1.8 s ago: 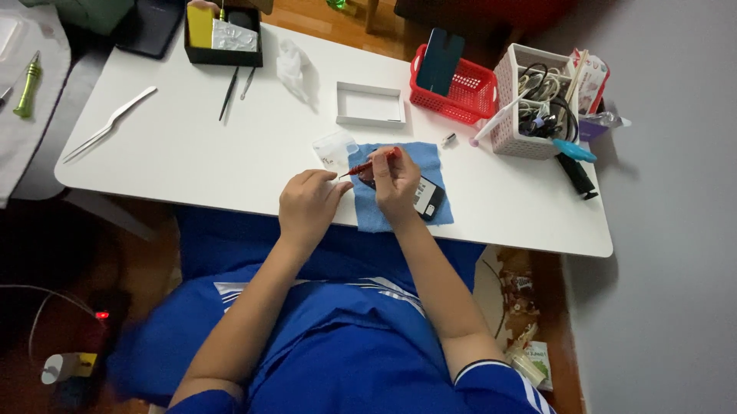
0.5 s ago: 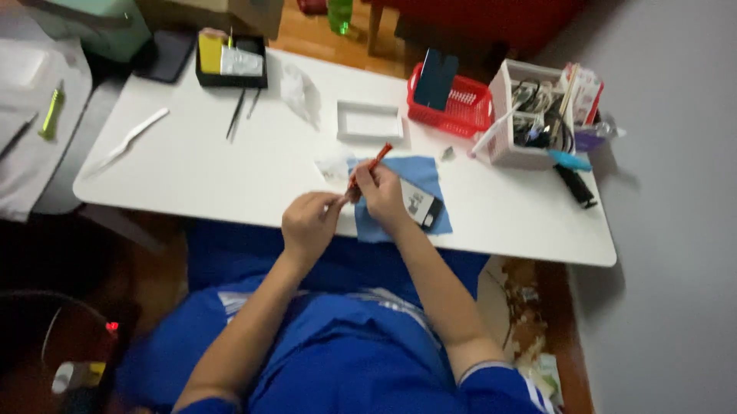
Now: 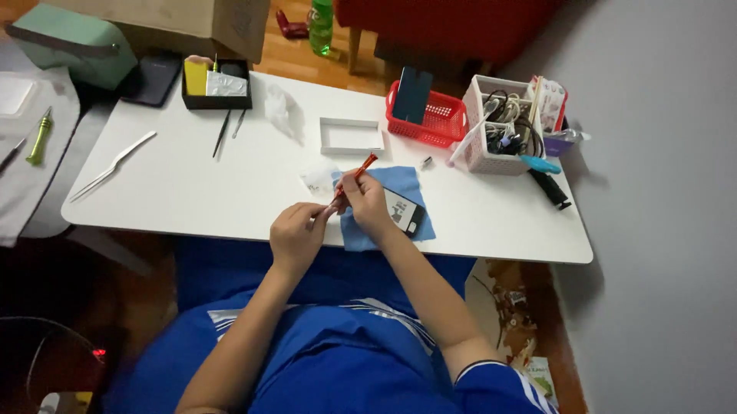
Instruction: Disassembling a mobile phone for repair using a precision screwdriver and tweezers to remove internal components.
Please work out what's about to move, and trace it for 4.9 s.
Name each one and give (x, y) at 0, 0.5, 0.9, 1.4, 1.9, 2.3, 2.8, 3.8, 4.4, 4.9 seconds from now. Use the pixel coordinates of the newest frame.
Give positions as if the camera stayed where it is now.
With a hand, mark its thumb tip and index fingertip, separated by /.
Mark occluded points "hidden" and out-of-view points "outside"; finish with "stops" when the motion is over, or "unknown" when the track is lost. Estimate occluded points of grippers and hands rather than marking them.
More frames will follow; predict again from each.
red precision screwdriver: (355, 178) (353, 179) (374, 175) (470, 224) (467, 225) (462, 234) (445, 202) (463, 254) (457, 259) (448, 247)
left hand: (330, 206)/(327, 209) (330, 205)/(326, 209) (342, 203)/(337, 203) (393, 216)/(384, 214) (389, 208)/(380, 205) (387, 205)/(381, 206) (390, 202)/(386, 207) (395, 251)/(386, 241) (390, 242)/(383, 239) (378, 234)/(376, 234)
right hand: (343, 173)/(336, 188) (339, 178)/(335, 190) (360, 175)/(349, 185) (465, 245)/(430, 215) (450, 236)/(427, 214) (440, 240)/(421, 220) (428, 199)/(405, 203) (458, 267)/(427, 253) (440, 269)/(420, 249) (431, 253)/(407, 241)

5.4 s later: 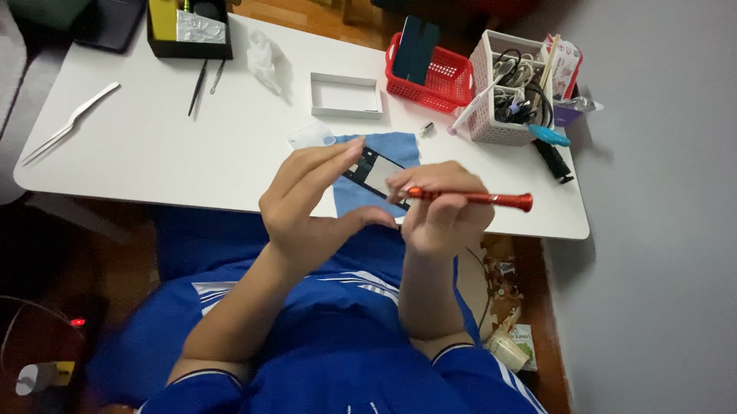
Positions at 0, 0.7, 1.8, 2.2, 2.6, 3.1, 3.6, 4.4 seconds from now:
red precision screwdriver: (464, 197) (396, 120) (387, 128) (387, 130) stops
left hand: (398, 214)/(361, 147) (353, 187)/(349, 175) stops
right hand: (458, 202)/(424, 188) (389, 117)/(377, 129) (373, 129)/(369, 141) (369, 131)/(368, 137) (380, 126)/(389, 92) (374, 120)/(386, 100) (365, 123)/(380, 103) (368, 124)/(372, 104)

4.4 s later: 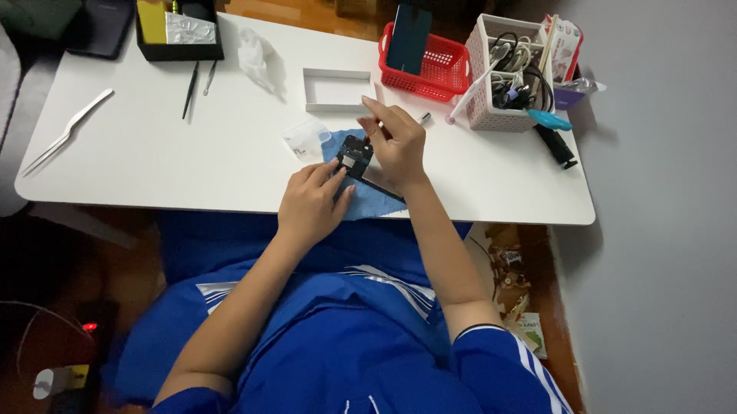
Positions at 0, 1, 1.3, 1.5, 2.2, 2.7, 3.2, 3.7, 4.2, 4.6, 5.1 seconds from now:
red precision screwdriver: (375, 127) (375, 126) (372, 128) (372, 129) (365, 114) (344, 129) (325, 139) (329, 136) (339, 133) (340, 135) (373, 133)
left hand: (351, 188)/(345, 170) (351, 189)/(343, 171) (351, 187)/(343, 169) (352, 188)/(343, 169) (350, 187)/(342, 167) (348, 187)/(342, 168) (350, 186)/(343, 167) (349, 187)/(343, 169) (312, 166)/(304, 164) stops
right hand: (361, 118)/(364, 98) (361, 112)/(364, 94) (380, 112)/(372, 84) (364, 114)/(366, 95) (344, 112)/(348, 98) (346, 117)/(337, 124) (324, 133)/(318, 138) (332, 127)/(325, 133) (351, 114)/(336, 127) (351, 117)/(334, 130) (391, 120)/(370, 128)

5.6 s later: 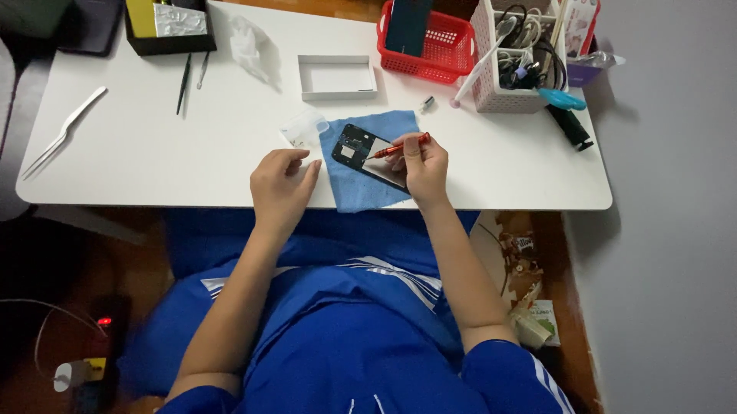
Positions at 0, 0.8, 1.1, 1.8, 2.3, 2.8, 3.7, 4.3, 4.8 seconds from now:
red precision screwdriver: (397, 147) (396, 148) (395, 150) (394, 150) (396, 150) (394, 150) (394, 152) (394, 151) (380, 141)
left hand: (316, 160)/(306, 154) (319, 163)/(309, 157) (319, 162)/(309, 155) (320, 163)/(310, 156) (320, 162)/(309, 157) (321, 163)/(310, 157) (319, 160)/(311, 158) (321, 161)/(312, 157) (370, 162)/(365, 149)
right hand: (410, 133)/(395, 145) (405, 135)/(390, 147) (405, 135)/(392, 146) (403, 136)/(390, 148) (405, 137)/(391, 149) (401, 139)/(388, 150) (406, 141)/(390, 151) (403, 140)/(390, 150) (362, 130)/(366, 108)

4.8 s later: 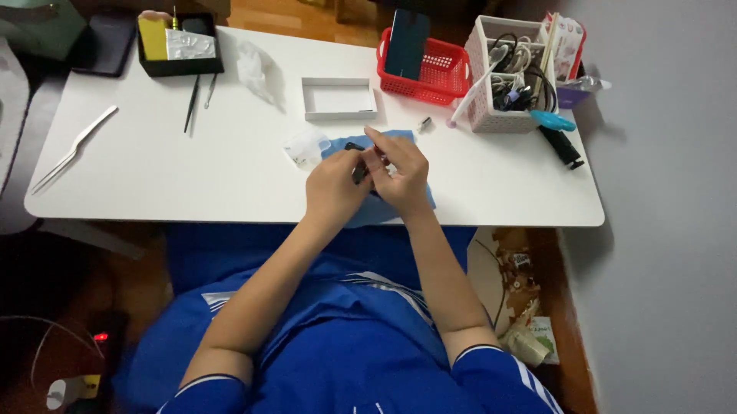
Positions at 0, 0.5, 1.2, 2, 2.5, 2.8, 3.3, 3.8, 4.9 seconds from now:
red precision screwdriver: (379, 158) (366, 153) (367, 159) (367, 166) (363, 162) (369, 158) (378, 151) (338, 151) (333, 156)
left hand: (369, 178)/(364, 165) (370, 170)/(364, 160) (376, 173)/(367, 161) (372, 174)/(366, 161) (365, 169)/(373, 161) (367, 168)/(365, 161) (345, 181)/(348, 175) (319, 185)/(318, 181) (317, 181)/(317, 179)
right hand: (362, 148)/(366, 127) (365, 141)/(357, 129) (368, 140)/(357, 137) (363, 140)/(355, 137) (364, 141)/(354, 139) (362, 138)/(354, 136) (367, 145)/(374, 161) (347, 151)/(342, 148) (344, 152)/(334, 150)

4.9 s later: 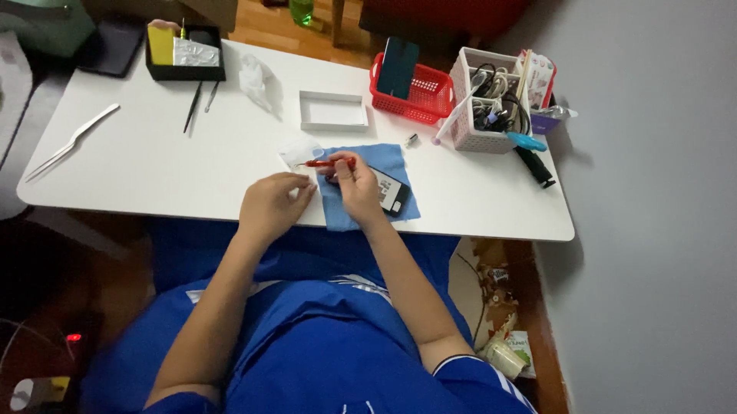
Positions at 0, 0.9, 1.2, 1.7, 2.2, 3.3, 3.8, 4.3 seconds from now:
red precision screwdriver: (327, 163) (378, 172) (390, 178) stops
left hand: (311, 186)/(310, 184) (300, 181)/(294, 175) (301, 181)/(295, 176) (300, 180)/(295, 177) (301, 181)/(297, 178) (303, 181)/(298, 180) (343, 197)/(346, 181) (358, 200)/(356, 181)
right hand: (338, 159)/(328, 158) (397, 168)/(384, 168) (406, 173)/(393, 174) stops

